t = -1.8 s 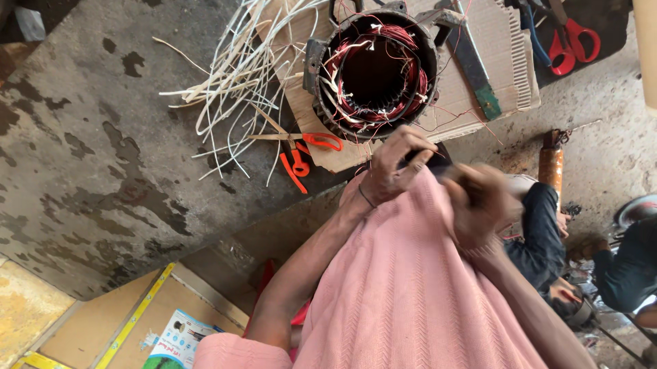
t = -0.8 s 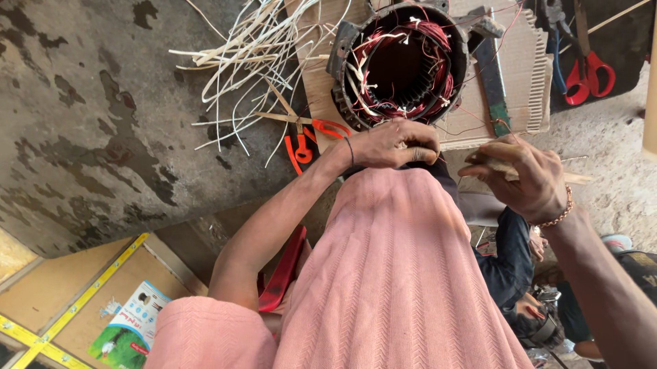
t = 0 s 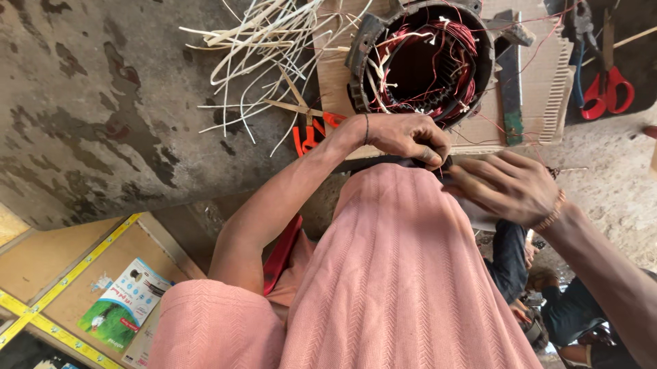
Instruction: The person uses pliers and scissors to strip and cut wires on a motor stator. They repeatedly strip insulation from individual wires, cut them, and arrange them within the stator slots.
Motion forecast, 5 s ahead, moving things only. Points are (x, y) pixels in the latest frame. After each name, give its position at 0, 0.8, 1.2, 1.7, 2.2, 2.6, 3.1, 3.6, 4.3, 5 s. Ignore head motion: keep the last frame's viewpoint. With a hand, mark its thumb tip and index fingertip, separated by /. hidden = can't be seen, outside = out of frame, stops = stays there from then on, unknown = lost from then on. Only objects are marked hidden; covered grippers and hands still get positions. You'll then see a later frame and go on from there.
thin metal scraping blade: (498, 184) (498, 179) (491, 173) (486, 176) (494, 188) (517, 207) (453, 227) (430, 192) (445, 181) (503, 237)
copper lead wire: (441, 170) (445, 164) (441, 162) (439, 163) (445, 172) (440, 169) (363, 137) (360, 121) (419, 144) (431, 164)
left hand: (437, 166)/(432, 168) (441, 170)/(434, 173) (441, 173)/(432, 172) (435, 174)/(429, 179) (437, 173)/(436, 174) (434, 173)/(431, 174) (363, 139)/(362, 139) (354, 120)/(344, 119) (399, 150)/(401, 148) (428, 170)/(428, 171)
right hand: (460, 190)/(456, 170) (469, 194)/(447, 194) (477, 178)/(457, 177) (457, 189)/(444, 176) (437, 187)/(461, 165) (448, 207)/(466, 190) (365, 205)/(374, 188) (350, 146)/(379, 110) (410, 165)/(443, 145) (447, 203)/(471, 201)

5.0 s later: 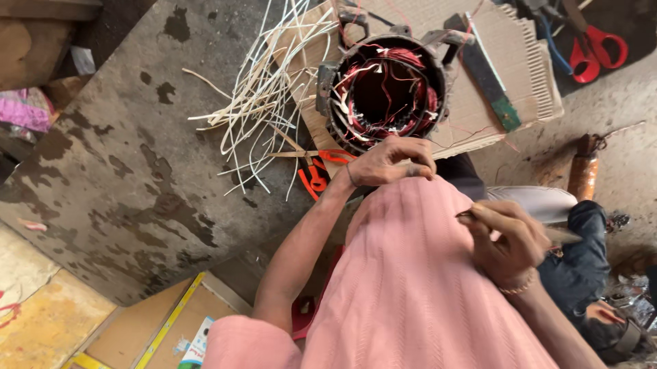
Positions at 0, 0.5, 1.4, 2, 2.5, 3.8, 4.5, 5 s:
thin metal scraping blade: (524, 228) (524, 224) (495, 190) (487, 189) (504, 229) (497, 204) (499, 191) (506, 201)
copper lead wire: (432, 171) (437, 174) (440, 169) (453, 168) (459, 169) (444, 176) (446, 177) (453, 180)
left hand: (430, 178)/(432, 178) (430, 172)/(431, 179) (436, 170)/(438, 172) (446, 166)/(451, 163) (454, 165)/(453, 162) (441, 174)/(442, 174) (443, 179)/(444, 181) (454, 181)/(456, 185)
right hand: (458, 206)/(478, 198) (455, 216)/(487, 201) (456, 202)/(489, 176) (450, 179)/(483, 163) (456, 208)/(471, 188) (434, 195)/(449, 177) (453, 191)/(452, 178) (467, 217)/(457, 185)

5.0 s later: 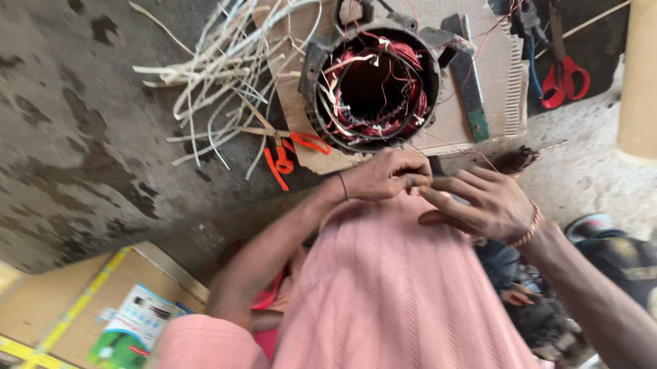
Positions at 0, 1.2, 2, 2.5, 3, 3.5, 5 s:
thin metal scraping blade: (467, 210) (484, 234) (494, 209) (482, 218) (443, 196) (502, 213) (492, 210)
copper lead wire: (421, 182) (435, 179) (430, 172) (423, 173) (426, 173) (421, 170) (414, 176)
left hand: (421, 182)/(422, 186) (436, 180)/(432, 186) (423, 166)/(427, 167) (417, 169)/(420, 168) (418, 164)/(422, 164) (417, 165)/(420, 166) (412, 172)/(409, 177)
right hand: (430, 220)/(426, 189) (442, 243)/(439, 226) (448, 195)/(478, 180) (433, 188)/(442, 190) (418, 192)/(440, 173) (456, 206)/(483, 190) (418, 212)/(426, 186)

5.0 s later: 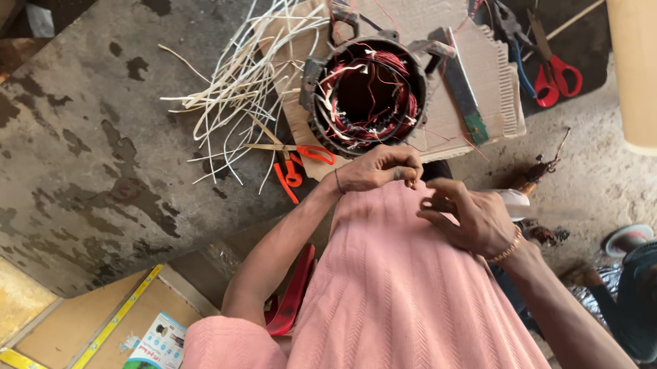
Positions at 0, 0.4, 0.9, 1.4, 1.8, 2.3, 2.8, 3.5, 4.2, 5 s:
thin metal scraping blade: (498, 208) (479, 245) (449, 171) (455, 184) (540, 232) (507, 185) (508, 263) (531, 241) (596, 154) (547, 217)
copper lead wire: (417, 180) (416, 178) (428, 152) (439, 163) (434, 157) (429, 164) (432, 151) hidden hidden hidden
left hand: (415, 176)/(413, 182) (412, 172)/(414, 175) (429, 159)/(430, 158) (430, 160)/(431, 159) (429, 159)/(429, 159) (426, 164)/(430, 166) (428, 161)/(433, 150) (398, 145)/(395, 122) (368, 141)/(356, 126) (370, 131)/(344, 102)
right hand: (424, 215)/(430, 189) (423, 235)/(437, 220) (432, 164)/(457, 159) (434, 182)/(456, 170) (499, 205)/(524, 199) (420, 187)/(443, 160) (461, 245)/(496, 231) (564, 216)/(585, 203) (618, 133)/(639, 111) (576, 180)/(594, 161)

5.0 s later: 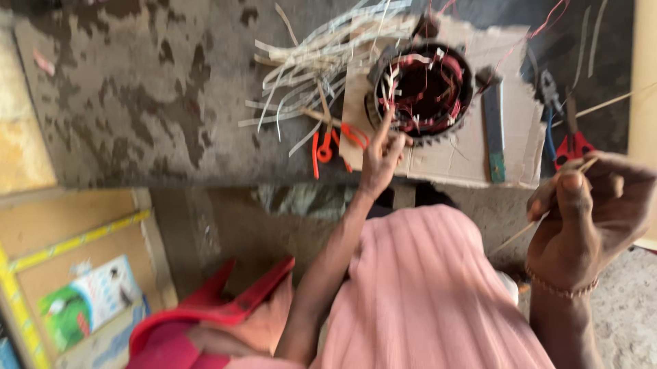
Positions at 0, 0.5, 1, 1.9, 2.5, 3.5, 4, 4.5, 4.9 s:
thin metal scraping blade: (542, 213) (499, 248) (479, 257) (450, 195) (440, 195) (464, 234) (465, 186) (462, 182) (456, 234)
copper lead wire: hidden (402, 115) (398, 140) (390, 149) (392, 160) (407, 176) (405, 168) (404, 169) (410, 175)
left hand: (405, 140)/(392, 109) (401, 124)/(402, 109) (392, 150)/(394, 143) (383, 169)/(386, 155) (388, 171)/(397, 162) (404, 182)/(407, 178) stops
right hand: (575, 176)/(593, 172) (537, 221)/(561, 220) (519, 227)/(543, 233) (433, 189)/(444, 174) (391, 200)/(403, 170) (413, 244)/(405, 236) (413, 195)/(409, 182) (405, 192)/(407, 175) (410, 234)/(416, 219)

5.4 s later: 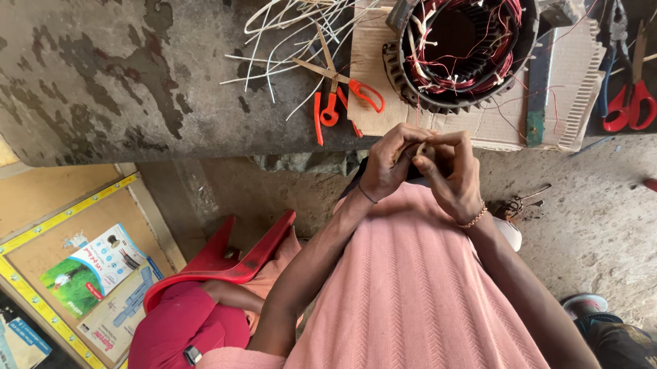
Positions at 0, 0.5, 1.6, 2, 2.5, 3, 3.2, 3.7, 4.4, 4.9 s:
thin metal scraping blade: (436, 164) (486, 183) (444, 161) (468, 190) (465, 186) (435, 155) (472, 178) (483, 151) (470, 138) (504, 176)
copper lead wire: (426, 135) (433, 135) (435, 131) (435, 131) (435, 125) (427, 131) (432, 129) (437, 129) (449, 118) (444, 124)
left hand: (417, 141)/(424, 138) (423, 142)/(429, 139) (427, 140)/(431, 136) (426, 137)/(430, 136) (422, 134)/(427, 135) (418, 138)/(423, 135) (422, 134)/(427, 134) (426, 128)/(435, 126) (443, 123)/(446, 116) (432, 122)/(437, 120)
right hand: (417, 159)/(436, 140) (443, 168)/(476, 147) (429, 156)/(442, 143) (443, 186)/(461, 168) (430, 184)/(448, 172) (423, 145)/(431, 138) (461, 161)/(474, 162) (442, 149)/(469, 122) (458, 135)/(467, 113) (459, 174)/(470, 151)

